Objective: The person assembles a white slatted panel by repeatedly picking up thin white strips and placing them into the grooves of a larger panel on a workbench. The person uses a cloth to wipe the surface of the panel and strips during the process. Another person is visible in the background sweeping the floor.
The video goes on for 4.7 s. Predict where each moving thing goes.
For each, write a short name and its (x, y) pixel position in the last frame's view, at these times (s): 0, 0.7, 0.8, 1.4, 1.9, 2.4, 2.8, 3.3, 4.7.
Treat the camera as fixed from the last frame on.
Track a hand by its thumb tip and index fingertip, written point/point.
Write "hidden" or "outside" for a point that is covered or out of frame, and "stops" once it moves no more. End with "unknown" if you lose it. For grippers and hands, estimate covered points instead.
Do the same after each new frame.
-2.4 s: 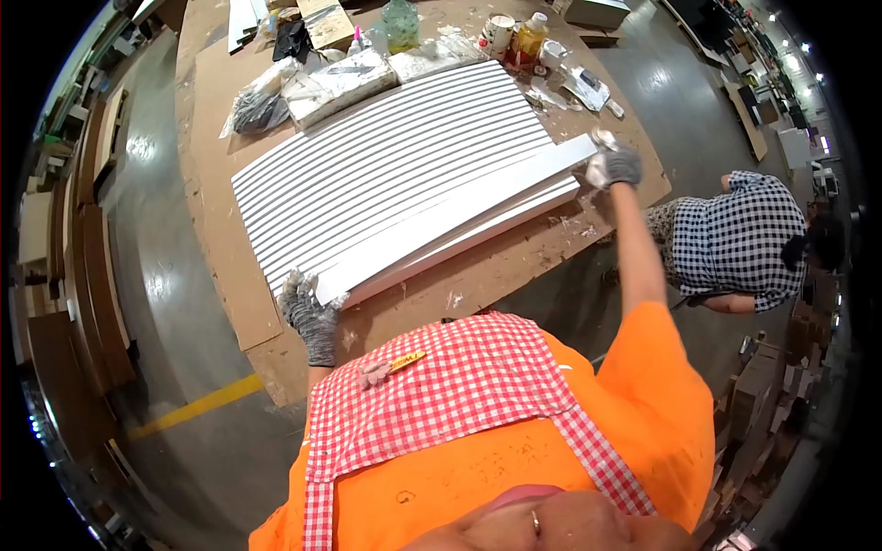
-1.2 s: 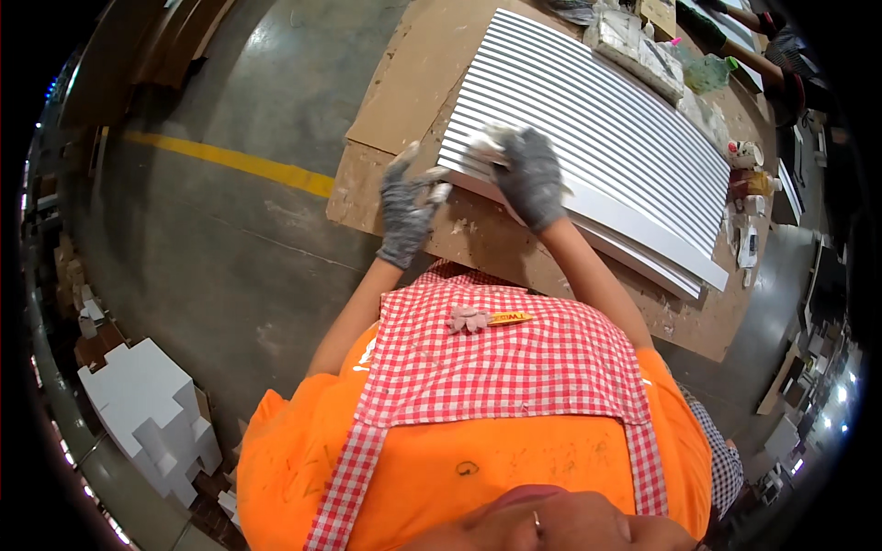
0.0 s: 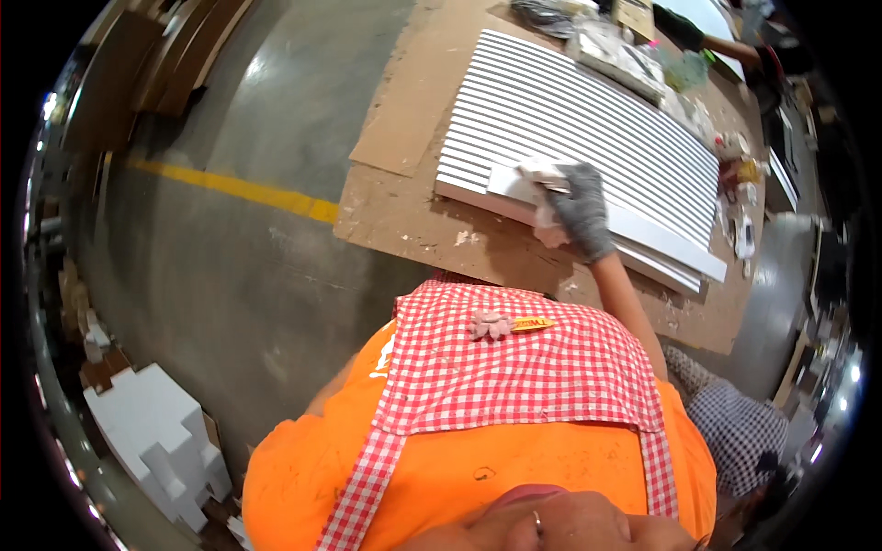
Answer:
long white strip: (620, 223) (663, 232) (659, 234) (613, 228) (608, 211) (618, 210) (606, 204) (610, 208) (631, 213)
crumpled white cloth: (544, 200) (665, 244) (712, 277) (721, 286) (717, 279) (660, 259) (519, 203) (512, 199) (593, 192)
left hand: (364, 334)/(366, 338) (522, 183)/(523, 156) (522, 185)/(523, 159) (455, 170)/(457, 170) (480, 172)/(473, 160) (503, 199)/(486, 169) (510, 187)/(496, 164) (502, 181)/(496, 162) (508, 192)/(502, 144)
right hand: (546, 188)/(555, 171) (663, 250)/(669, 233) (710, 275)/(713, 268) (721, 277)/(721, 276) (729, 269)/(728, 270) (669, 231)/(671, 226) (522, 164)/(531, 151) (516, 165)/(526, 150) (585, 193)/(593, 188)

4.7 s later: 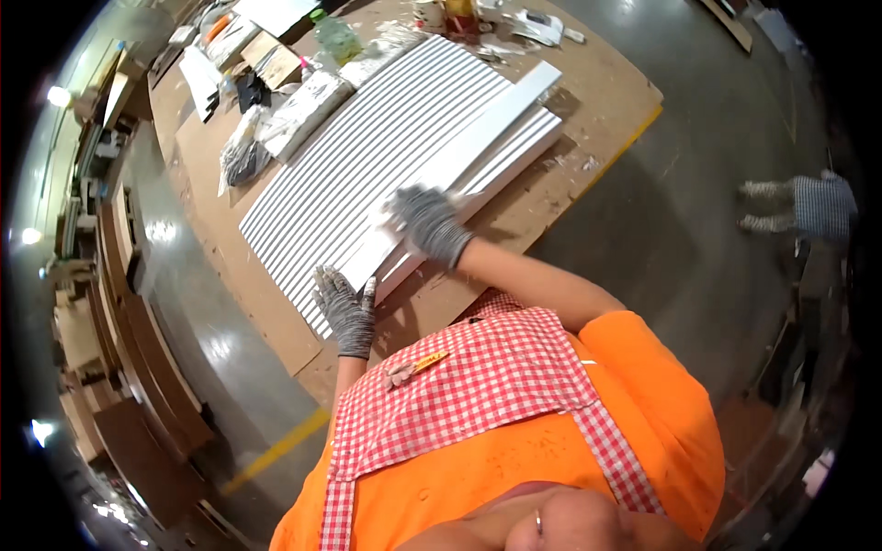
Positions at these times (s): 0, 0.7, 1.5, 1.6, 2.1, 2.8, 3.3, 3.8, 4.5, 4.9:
long white strip: (448, 163) (453, 185) (432, 178) (438, 179) (432, 189) (434, 184) (439, 181) (443, 179) (437, 182) (431, 173)
crumpled white cloth: (391, 214) (582, 88) (556, 68) (565, 73) (467, 109) (488, 121) (561, 95) (566, 86) stops
small metal blade: (296, 99) (296, 99) (296, 99) (296, 99) (296, 99) (296, 99) (296, 99) (296, 99) (303, 92) (343, 253)
left hand: (369, 281)/(327, 266) (344, 302)/(314, 301) (325, 303)/(320, 294) (334, 306)/(327, 298) (359, 297)/(320, 298) (360, 296)/(313, 285) (363, 295)/(326, 291) (372, 291)/(328, 284) (371, 286)/(325, 278) (359, 281)/(322, 278)
right hand: (391, 220)/(396, 203) (567, 58)/(570, 49) (557, 41)/(554, 45) (575, 46)/(570, 47) (475, 82)/(466, 71) (503, 112)/(499, 100) (567, 72)/(575, 80) (475, 47)/(476, 40) (307, 87)/(306, 82) (362, 243)/(364, 240)

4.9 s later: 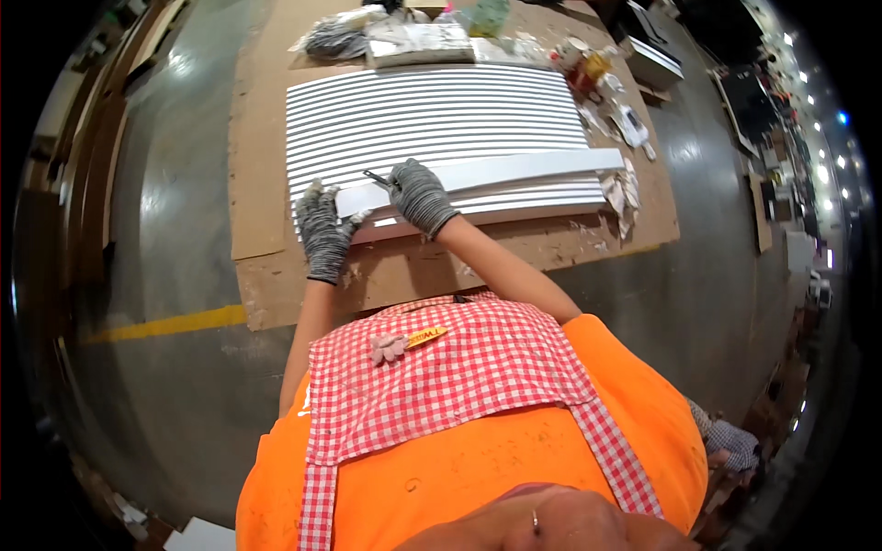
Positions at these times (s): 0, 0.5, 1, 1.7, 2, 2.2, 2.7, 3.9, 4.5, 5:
small metal blade: (378, 179) (595, 146) (613, 146) (528, 151) (513, 156) (517, 156) (473, 160) (430, 166) (405, 176) (403, 172)
left hand: (363, 213)/(332, 189) (355, 218)/(330, 193) (335, 224)/(309, 189) (415, 219)/(409, 198) (415, 216)/(412, 196) (416, 214)/(413, 195) (417, 216)/(411, 197) (419, 222)/(414, 204) stops
right hand: (393, 183)/(395, 182) (590, 151)/(587, 153) (604, 147)/(603, 144) (537, 154)/(526, 146) (523, 156)/(512, 151) (527, 158)/(517, 151) (485, 161)/(474, 157) (444, 169)/(431, 173) (421, 180)/(408, 177) (424, 171)/(412, 171)

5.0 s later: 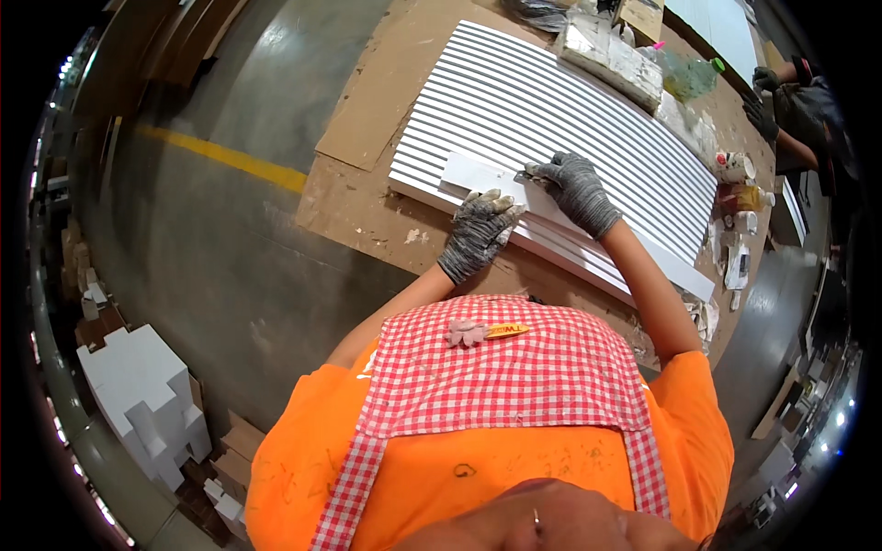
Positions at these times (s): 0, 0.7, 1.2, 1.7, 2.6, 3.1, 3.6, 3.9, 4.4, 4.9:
small metal blade: (525, 175) (480, 161) (454, 152) (514, 123) (595, 201) (654, 236) (704, 283) (644, 227) (474, 159) (449, 163)
left hand: (509, 228)/(520, 208) (507, 227)/(520, 203) (510, 224)/(522, 204) (501, 230)/(512, 213) (348, 131)/(346, 130) (388, 116)/(387, 110) (363, 155)/(369, 143) (331, 144)/(337, 129) (288, 154)/(292, 142) (299, 151)/(302, 139)
right hand: (544, 182)/(533, 174) (499, 164)/(490, 156) (478, 157)/(470, 149) (531, 136)/(523, 124) (585, 214)/(584, 201) (656, 248)/(657, 246) (705, 283)/(707, 281) (641, 239)/(641, 235) (481, 166)/(479, 162) (465, 166)/(464, 164)

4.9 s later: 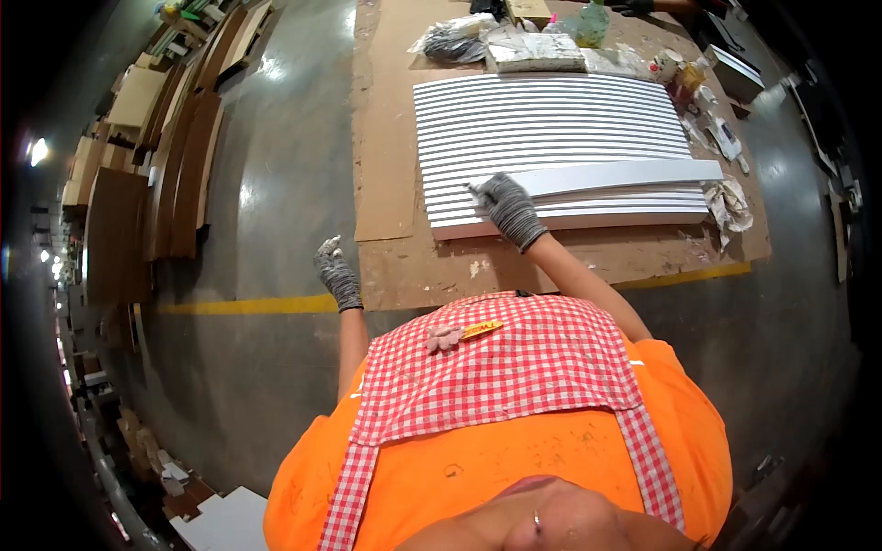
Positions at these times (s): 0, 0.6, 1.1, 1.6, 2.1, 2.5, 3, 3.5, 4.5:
crumpled white cloth: (728, 207) (728, 207) (728, 207) (728, 207) (728, 207) (728, 207) (712, 195) (703, 149) (523, 155)
small metal blade: (473, 190) (532, 171) (686, 165) (686, 121) (536, 47) (546, 52) stops
left hand: (338, 252)/(336, 241) (442, 196)/(446, 184) (501, 194)/(491, 171) (485, 196)/(455, 175) (488, 197)/(456, 179) (481, 199)/(439, 186) (498, 193)/(463, 171) (471, 218)/(433, 186) (493, 210)/(478, 174)
right hand: (484, 192)/(482, 191) (544, 179)/(544, 177) (688, 169)/(690, 173) (691, 120)/(689, 115) (543, 51)/(541, 47) (640, 114)/(653, 97) (709, 194)/(720, 192) (712, 154)/(722, 152) (511, 170)/(518, 159)

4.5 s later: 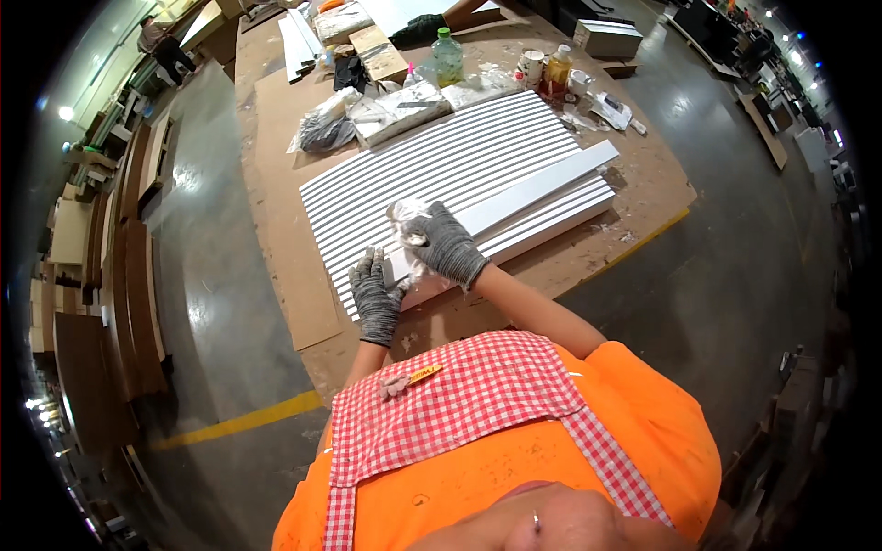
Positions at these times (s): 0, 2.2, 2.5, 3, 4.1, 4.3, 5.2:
long white strip: (503, 204) (485, 232) (492, 221) (492, 225) (498, 228) (447, 202) (282, 234)
crumpled white cloth: (408, 227) (523, 209) (397, 315) (569, 168) (631, 217) stops
left hand: (406, 282)/(380, 254) (367, 302)/(395, 306) (384, 314)/(383, 304) (367, 304)/(388, 303) (455, 296)/(430, 271) (414, 317)/(382, 296) (315, 293)/(289, 303)
right hand: (405, 244)/(409, 229) (523, 199)/(519, 187) (396, 328)/(386, 303) (553, 156)/(558, 152) (650, 204)/(646, 198) stops

